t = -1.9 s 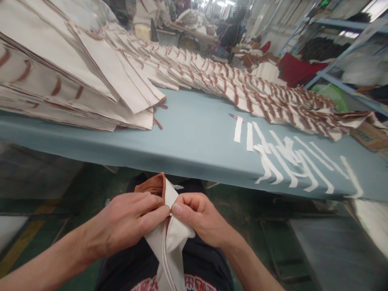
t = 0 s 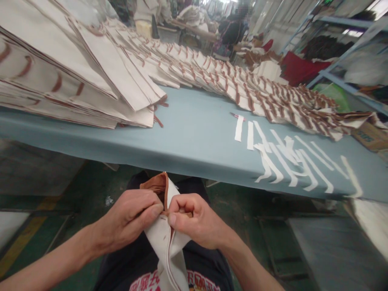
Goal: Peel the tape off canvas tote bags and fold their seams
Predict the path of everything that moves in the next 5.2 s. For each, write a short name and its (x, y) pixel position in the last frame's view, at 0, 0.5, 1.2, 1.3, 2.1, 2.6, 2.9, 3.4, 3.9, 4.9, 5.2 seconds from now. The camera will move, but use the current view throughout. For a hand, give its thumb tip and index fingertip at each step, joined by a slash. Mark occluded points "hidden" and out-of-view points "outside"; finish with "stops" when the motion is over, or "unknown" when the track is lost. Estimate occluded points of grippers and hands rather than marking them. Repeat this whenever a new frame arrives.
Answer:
cream canvas tote bag with brown lining: (167, 236) (171, 236) (176, 239) (177, 239) (171, 236) (174, 243) (180, 238) (181, 230) (185, 216) (179, 226) (179, 226)
left hand: (157, 204)/(150, 222) (166, 202)/(148, 219) (182, 206)/(169, 230) (187, 208)/(165, 231) (183, 210)/(159, 225) (193, 225)/(157, 224) (194, 207)/(157, 218) (185, 199)/(162, 212) (188, 185)/(179, 198) (187, 195)/(182, 195) (186, 195)/(181, 198)
right hand: (153, 228)/(176, 225) (161, 224)/(181, 225) (180, 219)/(194, 228) (178, 220)/(195, 228) (177, 218)/(187, 227) (172, 225)/(186, 233) (179, 214)/(190, 229) (175, 216)/(186, 217) (184, 197)/(194, 201) (184, 196)/(192, 209) (184, 196)/(191, 210)

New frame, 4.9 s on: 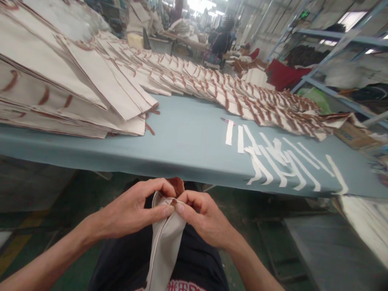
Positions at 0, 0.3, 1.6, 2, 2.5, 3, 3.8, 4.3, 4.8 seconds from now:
cream canvas tote bag with brown lining: (167, 236) (166, 236) (160, 246) (164, 246) (164, 247) (163, 248) (151, 252) (153, 257) (148, 255)
left hand: (175, 203)/(171, 204) (174, 203)/(170, 206) (166, 214)/(161, 225) (167, 217)/(163, 228) (171, 218)/(165, 229) (163, 221)/(154, 237) (142, 228)/(132, 248) (144, 237)/(145, 250) (156, 220)/(128, 238)
right hand: (171, 205)/(181, 217) (171, 205)/(180, 219) (165, 222)/(174, 229) (169, 212)/(180, 228) (172, 213)/(179, 229) (173, 209)/(178, 234) (163, 216)/(181, 237) (154, 241)/(169, 249) (156, 225)/(160, 235)

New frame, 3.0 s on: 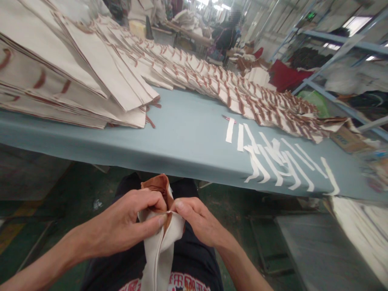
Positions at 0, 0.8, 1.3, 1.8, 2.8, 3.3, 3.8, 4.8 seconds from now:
cream canvas tote bag with brown lining: (162, 238) (150, 242) (153, 247) (147, 245) (162, 254) (164, 220) (161, 203) (81, 223)
left hand: (162, 213)/(153, 227) (141, 218)/(131, 238) (144, 227)/(145, 240) (157, 211)/(128, 228) (156, 224)/(147, 253) (162, 226)/(155, 254) (151, 225)/(130, 246) (22, 226)/(30, 234)
right hand: (174, 201)/(177, 226) (163, 207)/(180, 229) (154, 231)/(168, 239) (155, 216)/(159, 227) (175, 242)/(176, 243) (170, 245)/(177, 246) (189, 245)/(178, 237) unknown

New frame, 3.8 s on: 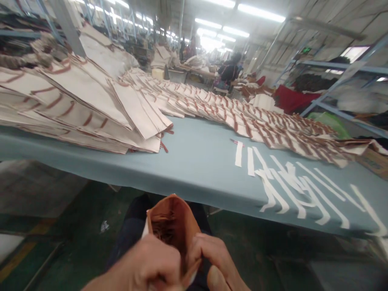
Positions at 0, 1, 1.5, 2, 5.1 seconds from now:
cream canvas tote bag with brown lining: (173, 230) (114, 246) (106, 270) outside (140, 200)
white tape strip: (239, 154) (239, 154) (239, 154) (239, 154) (177, 186)
left hand: (163, 254)/(142, 276) (88, 244)/(73, 252) unknown

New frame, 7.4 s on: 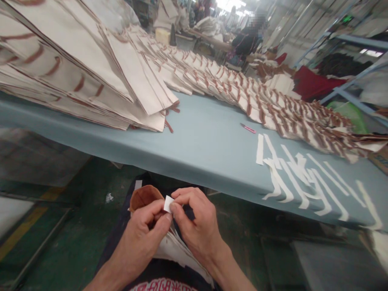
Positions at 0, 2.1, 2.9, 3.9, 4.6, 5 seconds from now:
cream canvas tote bag with brown lining: (172, 244) hidden (154, 226) (148, 228) stops
white tape strip: (170, 205) (182, 225) (176, 221) (171, 222) (172, 219) (172, 218)
right hand: (177, 203)/(172, 212) (181, 215)/(183, 232) (172, 214)/(169, 226) (165, 211)/(166, 221) (164, 209)/(166, 218) (164, 208)/(165, 216)

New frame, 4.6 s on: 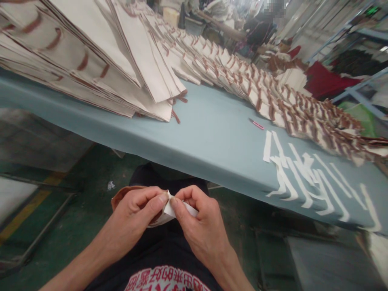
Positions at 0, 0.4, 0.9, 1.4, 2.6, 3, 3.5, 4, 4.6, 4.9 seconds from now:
cream canvas tote bag with brown lining: (158, 217) (158, 216) (161, 215) (161, 214) (157, 223) (162, 225) (164, 225) (176, 221) (177, 229) (178, 227)
white tape strip: (181, 209) (180, 208) (182, 207) (182, 207) (192, 243) (193, 249) (186, 256) (181, 255) (190, 256) (199, 253)
left hand: (170, 196)/(159, 217) (170, 194)/(159, 215) (172, 199)/(163, 215) (168, 205)/(168, 211) (168, 210)/(171, 225) (174, 211)/(172, 226) (173, 207)/(174, 223) (174, 207)/(178, 211) (203, 215)/(174, 219) (201, 211)/(174, 218)
right hand: (173, 200)/(174, 208) (171, 199)/(172, 206) (171, 198)/(173, 205) (170, 199)/(173, 205) (177, 213)/(183, 216) (180, 203)/(189, 218) (187, 203)/(183, 190) (180, 215)/(200, 224) (184, 219)/(201, 223) (192, 213)/(200, 216)

